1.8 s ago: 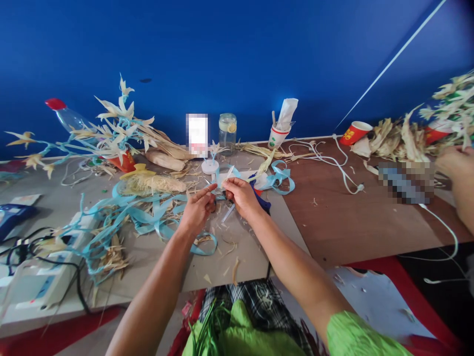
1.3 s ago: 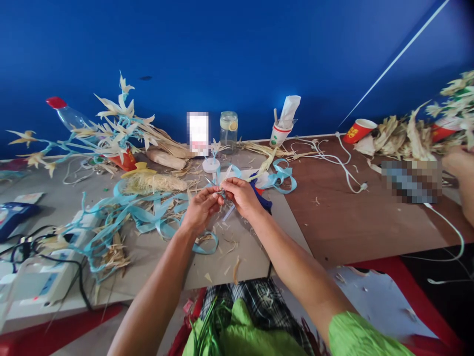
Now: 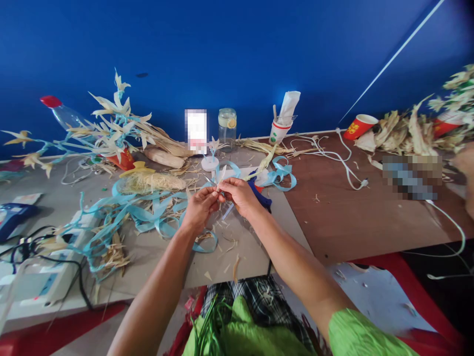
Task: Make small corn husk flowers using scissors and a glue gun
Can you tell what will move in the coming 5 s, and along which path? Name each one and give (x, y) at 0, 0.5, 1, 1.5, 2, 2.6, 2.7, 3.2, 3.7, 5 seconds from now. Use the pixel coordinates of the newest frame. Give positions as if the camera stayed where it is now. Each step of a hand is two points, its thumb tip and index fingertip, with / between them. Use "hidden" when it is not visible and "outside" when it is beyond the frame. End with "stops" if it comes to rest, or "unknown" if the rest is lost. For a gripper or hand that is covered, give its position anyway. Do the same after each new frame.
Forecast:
small pale corn husk flower bud: (221, 178) (220, 179) (215, 180) (208, 176) (196, 174) (199, 174) (200, 175) (196, 177) (197, 177) (204, 177)
blue hot glue gun: (261, 198) (261, 198) (261, 198) (261, 198) (261, 198) (250, 190) (249, 188) (272, 183) (274, 173) (230, 194)
yellow-green corn husk strip: hidden hidden hidden (231, 192) (234, 190) (206, 208) stops
left hand: (221, 192)/(221, 192) (221, 192)/(219, 192) (217, 191)/(214, 191) (210, 189)/(206, 188) (202, 185)/(199, 185) stops
right hand: (218, 184)/(220, 189) (217, 186)/(219, 190) (228, 178)/(230, 175) (236, 167)/(236, 171) (247, 186)/(245, 186) (250, 201)/(256, 188) (250, 200)/(254, 190) (275, 188)/(271, 181) (279, 181)/(260, 174) (221, 202)/(226, 205)

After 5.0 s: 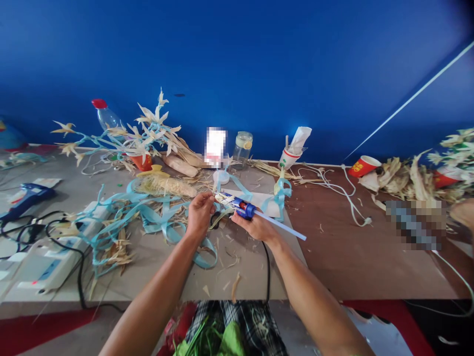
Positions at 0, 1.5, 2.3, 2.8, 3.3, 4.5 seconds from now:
blue hot glue gun: (244, 208) (241, 211) (239, 212) (244, 210) (243, 208) (257, 193)
right hand: (231, 215)/(234, 218) (231, 216)/(235, 218) (230, 217)/(236, 220) (235, 215)/(236, 217) (234, 213)/(236, 216) (254, 201)/(258, 200)

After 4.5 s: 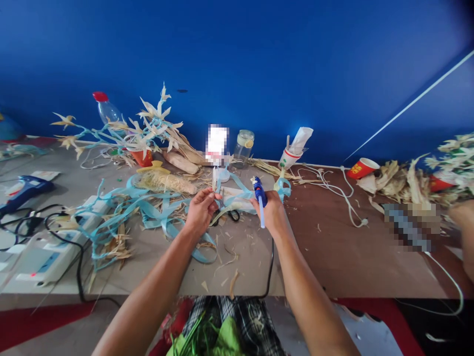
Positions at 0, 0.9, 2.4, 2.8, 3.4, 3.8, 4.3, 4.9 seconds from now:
small pale corn husk flower bud: (214, 183) (215, 185) (202, 176) (205, 177) (207, 180) (209, 179) (210, 178) (214, 180)
blue hot glue gun: (258, 192) (257, 200) (244, 205) stops
yellow-green corn husk strip: (220, 214) (220, 214) (230, 209) (222, 211) (252, 181) stops
left hand: (217, 193)/(214, 191) (218, 194)/(215, 191) (207, 189)/(203, 187) (209, 190)/(205, 187) (211, 191)/(207, 188) (212, 191)/(209, 189) (212, 192)/(210, 190) (215, 194)/(214, 193)
right hand: (254, 199)/(258, 199) (253, 208)/(260, 205) (242, 198)/(241, 206) (229, 213)/(226, 207) (256, 180)/(254, 181) (253, 177)/(255, 170) (219, 182)/(215, 181) (213, 189)/(213, 191)

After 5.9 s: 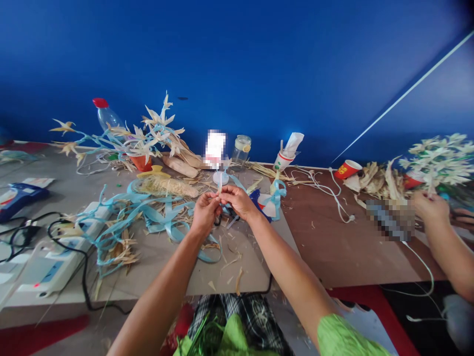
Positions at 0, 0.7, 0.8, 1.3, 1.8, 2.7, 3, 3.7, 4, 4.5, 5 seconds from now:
small pale corn husk flower bud: (220, 185) (214, 183) (212, 182) (220, 190) (225, 190) (221, 184) (219, 184) (223, 185) (224, 190) (236, 198) (233, 198)
left hand: (223, 197)/(216, 196) (216, 194)/(212, 191) (216, 194)/(214, 191) (222, 198)/(222, 196) (225, 199)/(225, 197) (222, 198)/(223, 196) (224, 198)/(223, 194) (224, 200)/(222, 199) (227, 203)/(226, 203) (232, 211)/(233, 211) (229, 208)/(230, 210)
right hand: (219, 195)/(218, 196) (229, 194)/(229, 189) (231, 193)/(232, 192) (218, 183)/(223, 190) (224, 181)/(228, 187) (239, 178)/(239, 187) (229, 189)/(229, 189) (225, 186)/(226, 188) (218, 184)/(221, 188) (212, 179)/(211, 179) (197, 180)/(192, 183)

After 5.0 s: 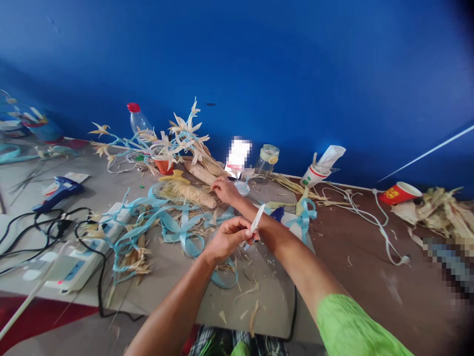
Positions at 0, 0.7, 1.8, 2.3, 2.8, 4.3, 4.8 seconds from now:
small pale corn husk flower bud: (257, 220) (236, 200) (239, 201) (249, 209) (250, 210) (242, 201) (240, 203)
tan corn husk piece: (215, 186) (265, 235) (280, 230) (293, 238) (299, 238) (310, 221) (309, 227)
left hand: (252, 232)/(252, 232) (241, 213)/(237, 215) (243, 214)/(237, 224) (249, 217)/(241, 231) (257, 225)/(252, 224) (249, 216)/(239, 221) (253, 220)/(242, 218)
right hand: (216, 188)/(211, 191) (268, 225)/(256, 231) (280, 215)/(269, 214) (260, 221)/(256, 223) (260, 219)/(258, 225) (271, 214)/(275, 226) (267, 219)/(266, 226)

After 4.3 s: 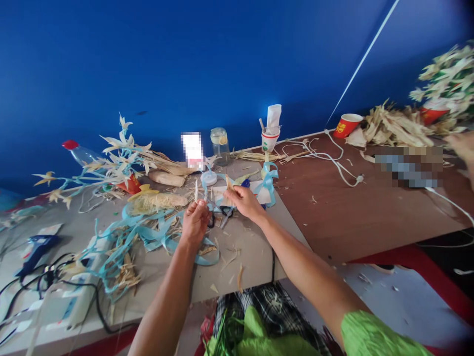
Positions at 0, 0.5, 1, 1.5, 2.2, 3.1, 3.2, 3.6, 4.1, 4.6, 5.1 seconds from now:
small pale corn husk flower bud: (196, 191) (197, 193) (200, 193) (207, 197) (207, 197) (194, 193) (195, 193) (198, 194) (203, 194) stops
tan corn husk piece: (229, 185) (226, 190) (224, 190) (219, 197) (219, 201) (230, 191) (229, 190) (235, 232) stops
left hand: (206, 201)/(203, 209) (212, 203)/(206, 205) (215, 204)/(214, 202) (220, 206)/(219, 208) (216, 210)/(212, 218) (210, 202)/(203, 213) (211, 202)/(206, 211) (211, 203)/(210, 211) (214, 204)/(215, 211) (220, 206)/(219, 210) (218, 205)/(216, 209)
right hand: (225, 191)/(236, 200) (221, 197)/(227, 203) (221, 198)/(228, 204) (218, 202)/(223, 207) (216, 209)/(222, 213) (223, 195)/(225, 194) (222, 197)/(222, 188) (220, 197)/(218, 195) (229, 189)/(231, 197) (222, 196)/(226, 203) (231, 189)/(232, 192)

